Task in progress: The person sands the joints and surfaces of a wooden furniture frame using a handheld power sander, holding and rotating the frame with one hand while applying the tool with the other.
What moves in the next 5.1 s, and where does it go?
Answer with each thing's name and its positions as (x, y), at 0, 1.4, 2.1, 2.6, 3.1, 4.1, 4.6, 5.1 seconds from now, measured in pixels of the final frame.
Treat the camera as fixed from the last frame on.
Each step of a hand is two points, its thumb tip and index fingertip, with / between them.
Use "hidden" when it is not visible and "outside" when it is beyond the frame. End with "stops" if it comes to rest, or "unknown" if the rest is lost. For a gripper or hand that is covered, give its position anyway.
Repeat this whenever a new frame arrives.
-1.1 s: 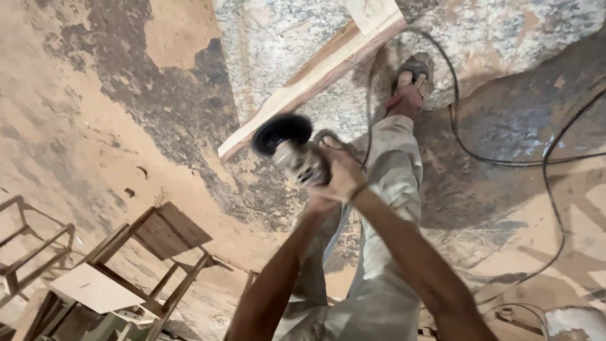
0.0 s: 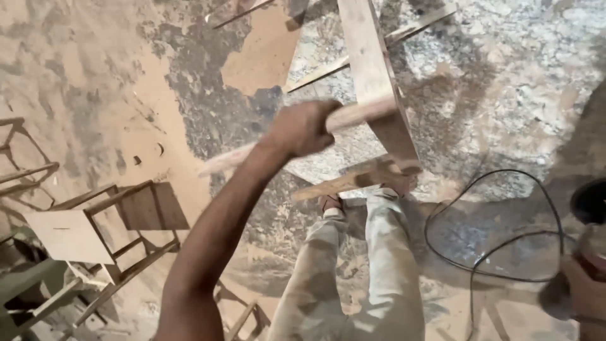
handheld power sander with black disc: (585, 248) (584, 257) outside (603, 264) (593, 265) (490, 120) (456, 67) (465, 68)
light wooden furniture frame: (367, 90) (401, 127) (408, 131) (381, 128) (382, 100) (408, 105) (386, 94) (386, 94)
left hand: (324, 127)/(338, 104) (370, 211)/(376, 190) (365, 193)/(383, 159) (325, 144)/(347, 118) (330, 21)/(322, 15) (398, 206)/(395, 181) (432, 207)/(423, 184) (565, 171)/(521, 137)
right hand: (538, 261)/(548, 255) (549, 263)/(578, 259) (565, 272)/(588, 258) (566, 274)/(578, 274) (555, 274)/(575, 265) (498, 156)/(517, 88) (482, 99)/(479, 32) (482, 106)/(487, 40)

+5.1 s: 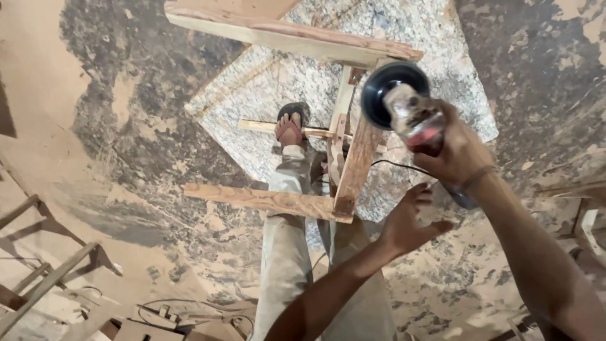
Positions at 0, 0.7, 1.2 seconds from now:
handheld power sander with black disc: (414, 118) (374, 193) (399, 98)
left hand: (452, 229)/(426, 187) (408, 218)/(423, 210) (462, 158)/(451, 150)
right hand: (417, 159)/(438, 102) (380, 217)/(387, 171) (402, 141)/(403, 105)

